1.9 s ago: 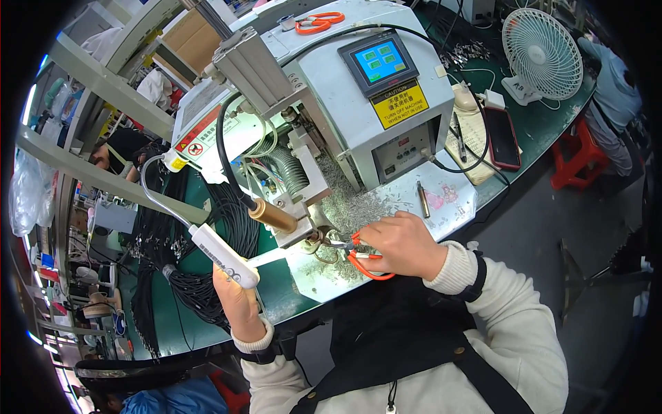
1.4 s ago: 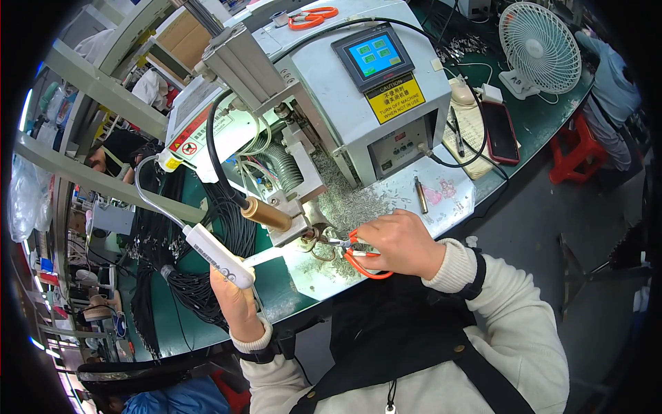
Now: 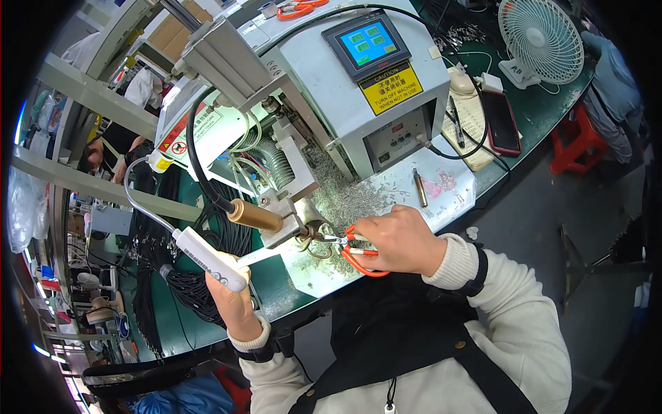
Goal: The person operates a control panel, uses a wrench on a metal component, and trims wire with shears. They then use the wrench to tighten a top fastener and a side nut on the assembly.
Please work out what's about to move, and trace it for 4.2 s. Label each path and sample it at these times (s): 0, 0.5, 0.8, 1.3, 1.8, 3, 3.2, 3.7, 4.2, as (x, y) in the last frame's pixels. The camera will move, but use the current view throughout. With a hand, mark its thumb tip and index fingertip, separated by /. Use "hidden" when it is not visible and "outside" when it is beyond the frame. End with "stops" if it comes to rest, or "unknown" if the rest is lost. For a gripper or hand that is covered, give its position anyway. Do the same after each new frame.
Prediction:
orange-handled shears: (352, 245) (355, 247) (355, 249) (354, 238) (351, 227) (353, 237) (353, 233) (348, 257) (346, 256)
left hand: (230, 264)/(223, 260) (226, 264)/(221, 256) (226, 265)/(221, 258) (226, 255)/(219, 242) (225, 241)/(210, 217) (205, 229)/(209, 208) (198, 226)/(207, 208) (221, 238)/(211, 212) (208, 232)/(207, 212)
right hand: (359, 252)/(368, 234) (356, 254)/(369, 233) (357, 257)/(368, 235) (357, 250)/(365, 229) (361, 235)/(360, 216) (357, 250)/(370, 233) (360, 244)/(370, 227) (351, 269)/(368, 261) (347, 269)/(364, 262)

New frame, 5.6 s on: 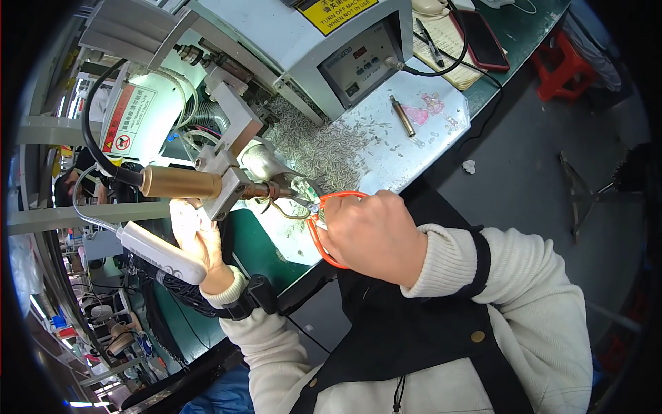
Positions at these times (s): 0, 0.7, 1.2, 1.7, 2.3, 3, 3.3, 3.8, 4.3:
orange-handled shears: (323, 217) (316, 192) (335, 183) (342, 182) (368, 156) stops
left hand: (191, 211)/(176, 184) (192, 219)/(178, 192) (196, 225)/(180, 198) (192, 226)/(179, 201) (188, 225)/(180, 205) (177, 222)/(180, 203) stops
right hand: (328, 230)/(349, 222) (325, 197)/(323, 167) (349, 193)/(346, 166) (354, 191)/(354, 168) (317, 198)/(316, 183) (292, 205)/(288, 185) (289, 209)/(289, 192) (288, 209)/(291, 191) (286, 214)/(285, 196)

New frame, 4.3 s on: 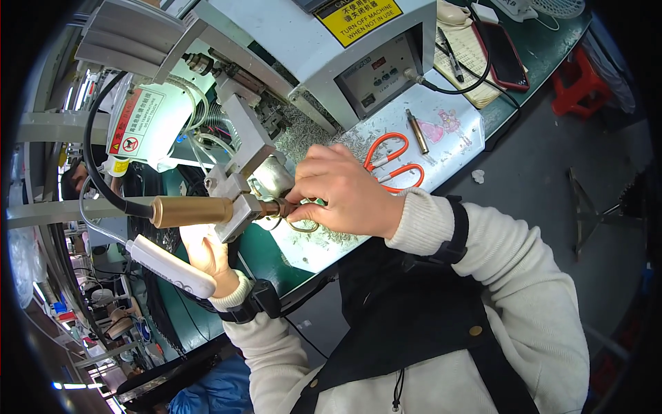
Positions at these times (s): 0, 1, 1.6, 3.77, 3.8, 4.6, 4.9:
left hand: (181, 221)/(187, 202) (189, 203)/(189, 186) (188, 200)/(192, 188) (184, 207)/(188, 193) (184, 205)/(188, 191) (183, 211)/(184, 194) (192, 215)/(186, 199)

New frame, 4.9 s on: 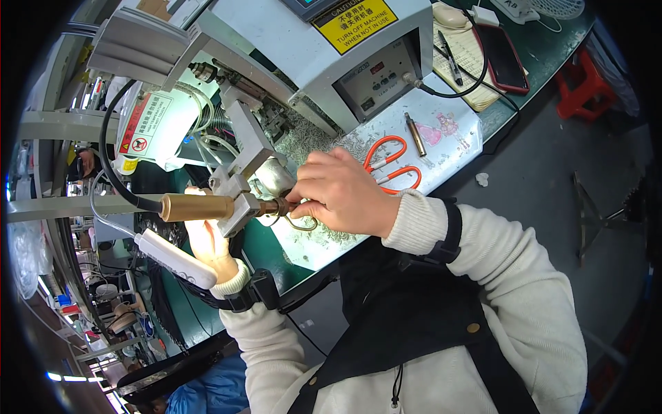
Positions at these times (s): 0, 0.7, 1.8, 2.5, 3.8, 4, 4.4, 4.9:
right hand: (294, 220)/(298, 203) (299, 221)/(302, 203) (298, 219)/(301, 201) (314, 211)/(308, 198) (309, 213)/(316, 204) (301, 218)/(304, 200) (295, 218)/(296, 197) (297, 215)/(301, 200)

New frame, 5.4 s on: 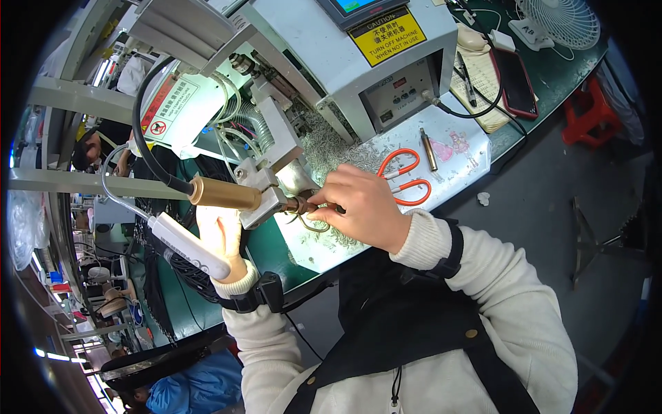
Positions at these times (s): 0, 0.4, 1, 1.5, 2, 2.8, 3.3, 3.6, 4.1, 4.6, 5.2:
silver open-end wrench: hidden hidden hidden hidden hidden (278, 266) (333, 273) (355, 257) (369, 216) (368, 203) (371, 198)
metal sleeve nut: (299, 206) (300, 207) (302, 206) (302, 207) (305, 203) (300, 204) (300, 204) (301, 204) (305, 201) (310, 202) (313, 203)
left hand: (205, 205)/(206, 190) (230, 205)/(219, 194) (204, 206)/(209, 191) (224, 208)/(218, 195) (215, 197)/(216, 186) (249, 314)/(250, 303) (344, 357)/(336, 323) (375, 352)/(378, 315) (286, 296)/(285, 283) (261, 267)/(262, 261) (269, 262)/(263, 255)
right hand: (316, 218)/(320, 203) (313, 218)/(317, 203) (316, 218)/(322, 206) (316, 218)/(320, 204) (323, 218)/(327, 201) (371, 211)/(371, 204) (342, 274)/(335, 280) (352, 273)/(348, 276) (385, 238)/(390, 231) (390, 207)/(383, 194) (379, 215)/(392, 187)

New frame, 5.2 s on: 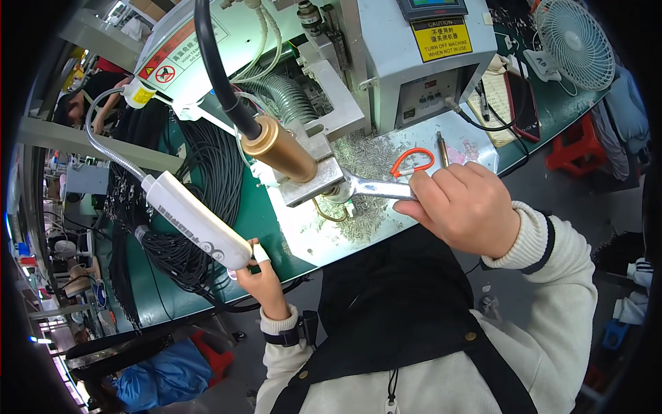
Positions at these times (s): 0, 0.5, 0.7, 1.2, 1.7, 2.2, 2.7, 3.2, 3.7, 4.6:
silver open-end wrench: (399, 191) (397, 187) (398, 189) (395, 188) (378, 194) (375, 200) (380, 194) (391, 187) (395, 184) (397, 178)
metal sleeve nut: (334, 188) (332, 185) (333, 189) (326, 183) (321, 185) (334, 183) (321, 187) (323, 187) (328, 187) (344, 181)
right hand: (404, 209)/(422, 182) (403, 205)/(422, 185) (405, 206)/(423, 187) (398, 203)/(421, 192) (390, 209)/(417, 201) (401, 203)/(421, 205) (388, 214)/(414, 199) (396, 204)/(423, 191) (401, 197)/(421, 181) (410, 188)/(424, 180)

